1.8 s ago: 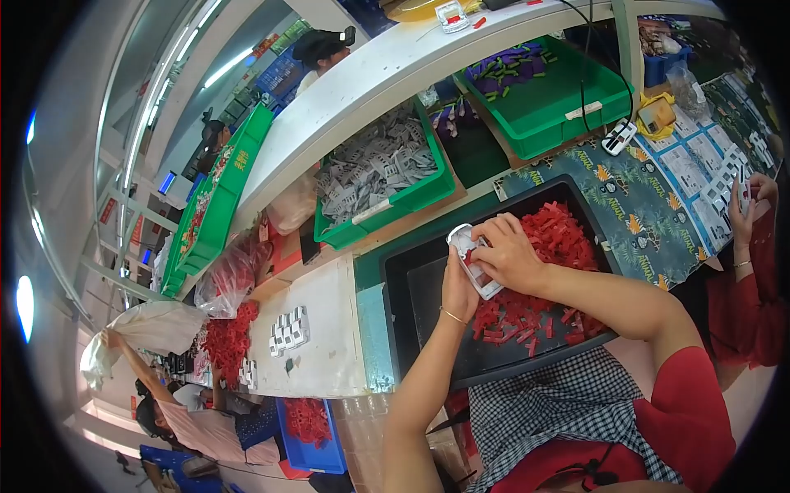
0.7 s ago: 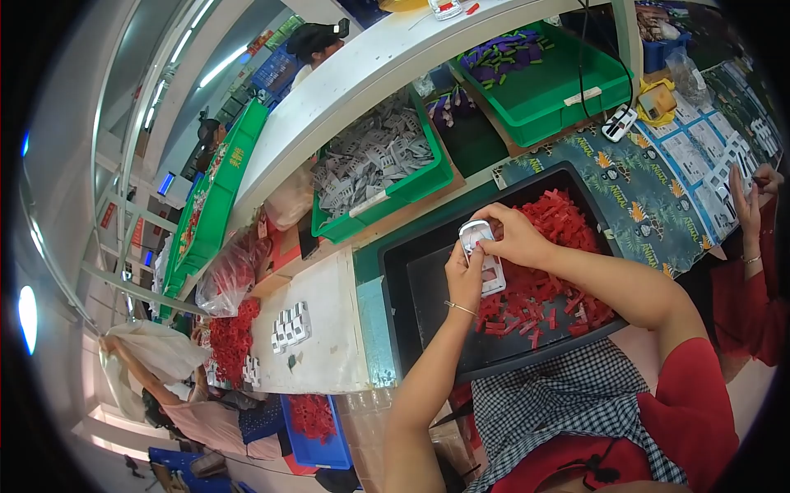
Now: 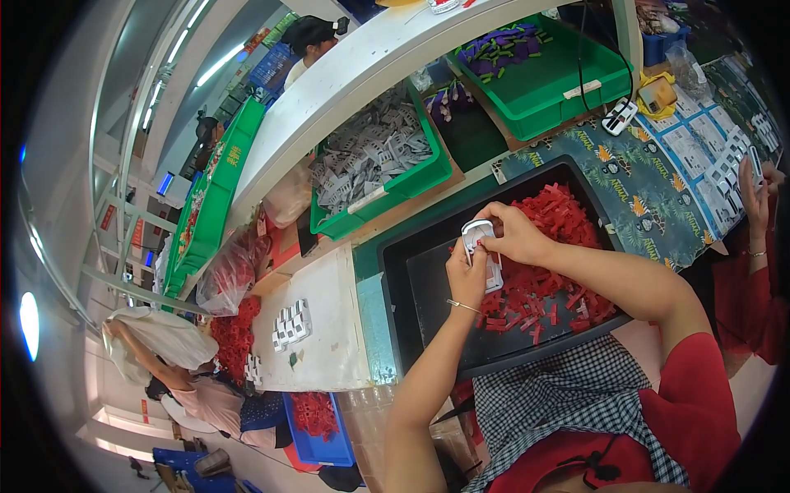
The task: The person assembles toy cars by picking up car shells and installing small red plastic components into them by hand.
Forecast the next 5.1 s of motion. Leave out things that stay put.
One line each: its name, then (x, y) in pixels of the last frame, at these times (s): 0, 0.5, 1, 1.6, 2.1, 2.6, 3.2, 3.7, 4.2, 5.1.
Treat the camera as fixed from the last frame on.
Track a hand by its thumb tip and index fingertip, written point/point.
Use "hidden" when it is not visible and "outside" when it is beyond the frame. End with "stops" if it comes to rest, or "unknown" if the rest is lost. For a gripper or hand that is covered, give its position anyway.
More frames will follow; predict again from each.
white toy car shell: (483, 255) (402, 261) (338, 310) (309, 312) stops
white toy car shell: hidden hidden hidden hidden hidden (683, 226) (675, 195) (427, 236) (440, 244) (476, 253)
left hand: (481, 244)/(481, 236) (389, 250)/(388, 238) (349, 311)/(329, 305) (318, 297)/(288, 295) (478, 228)/(470, 190) (665, 217)/(684, 191) (671, 217)/(672, 168) (389, 237)/(406, 210) (410, 232)/(444, 221) (453, 240)/(469, 225)
right hand: (484, 240)/(478, 222) (472, 274)/(468, 256) (507, 322)/(498, 315) (503, 335)/(484, 336) (502, 332)/(494, 326) (505, 319)/(496, 315) (574, 257)/(566, 251) (497, 300)/(490, 296) (492, 324)/(480, 322) (479, 247)/(482, 243)

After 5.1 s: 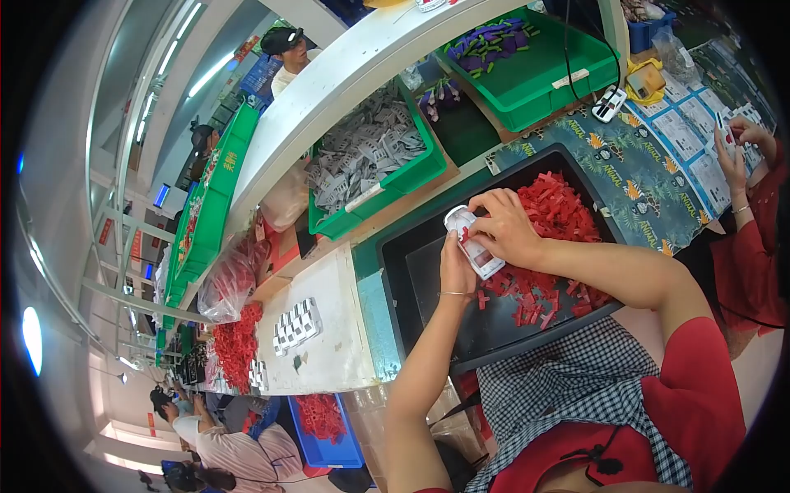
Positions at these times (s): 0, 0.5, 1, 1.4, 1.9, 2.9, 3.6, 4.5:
white toy car shell: (474, 243) (469, 246) (476, 247) (380, 249) (333, 305) (292, 339) (292, 339) hidden
left hand: (451, 232)/(466, 217) (465, 231)/(467, 223) (474, 238)/(475, 229) (373, 240)/(370, 229) (345, 309)/(326, 301) (321, 294)/(283, 285) (477, 325)/(471, 297) (610, 240)/(622, 221)
right hand: (477, 237)/(480, 232) (474, 236)/(467, 205) (477, 234)/(475, 217) (475, 272)/(465, 259) (502, 312)/(488, 311) (476, 308)/(465, 307) (485, 285)/(480, 283) (518, 255)/(516, 252)

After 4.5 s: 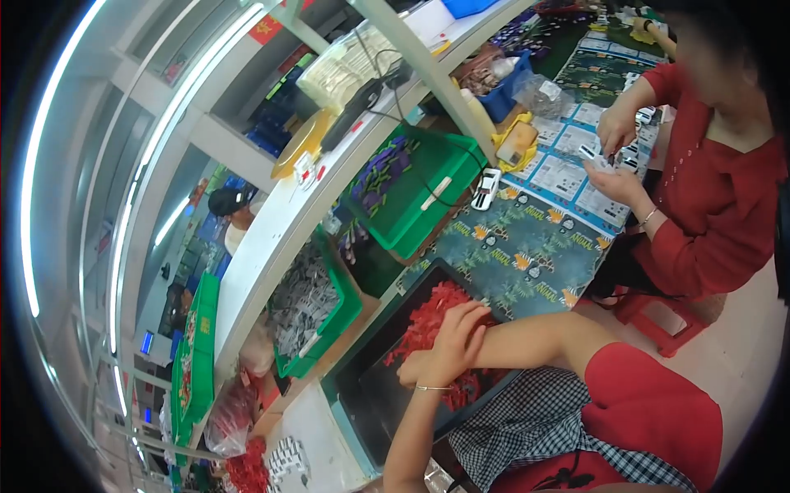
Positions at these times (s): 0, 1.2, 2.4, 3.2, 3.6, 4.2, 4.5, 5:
white toy car shell: hidden (542, 272) (373, 362) (374, 365) (373, 364) (382, 363) stops
left hand: (480, 329)/(484, 311) (533, 305)/(554, 261) (372, 356)/(386, 344) (374, 356)/(386, 345) (374, 362)/(383, 352) (380, 354)/(389, 345) (386, 355)/(388, 347) (389, 355)/(392, 351)
right hand: (431, 358)/(430, 356) (447, 344)/(441, 339) (389, 356)/(387, 353) (388, 358)/(386, 356) (388, 358)/(384, 354) (386, 356)/(382, 349) (389, 356)/(368, 330) (391, 351)/(379, 339)

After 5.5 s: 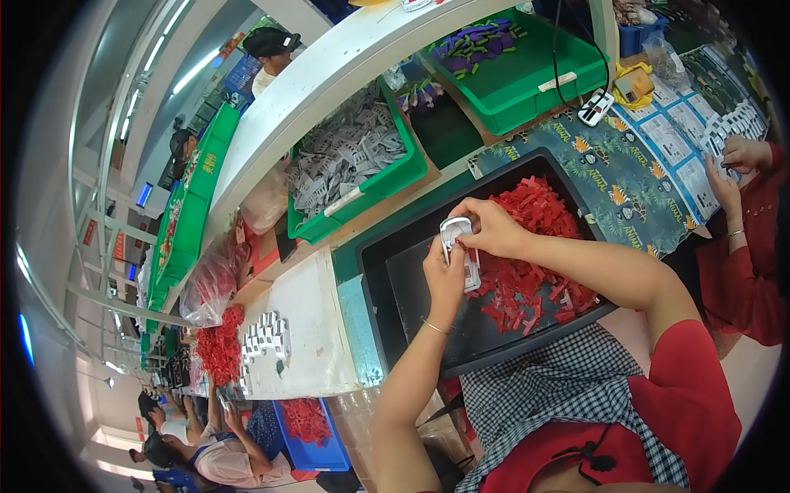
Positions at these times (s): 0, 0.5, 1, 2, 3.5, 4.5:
white toy car shell: (462, 253) (328, 276) (312, 321) (314, 327) stops
white toy car shell: hidden hidden (629, 212) (644, 210) (451, 245) (455, 251)
left hand: (460, 244)/(459, 240) (319, 275)/(316, 263) (320, 316)/(299, 312) (630, 229)/(655, 208) (432, 236)/(450, 223) (454, 240)/(457, 232)
right hand: (463, 237)/(453, 220) (493, 307)/(491, 299) (496, 314)/(491, 310) (495, 309)/(494, 310) (458, 240)/(456, 235) (456, 239)/(449, 220)

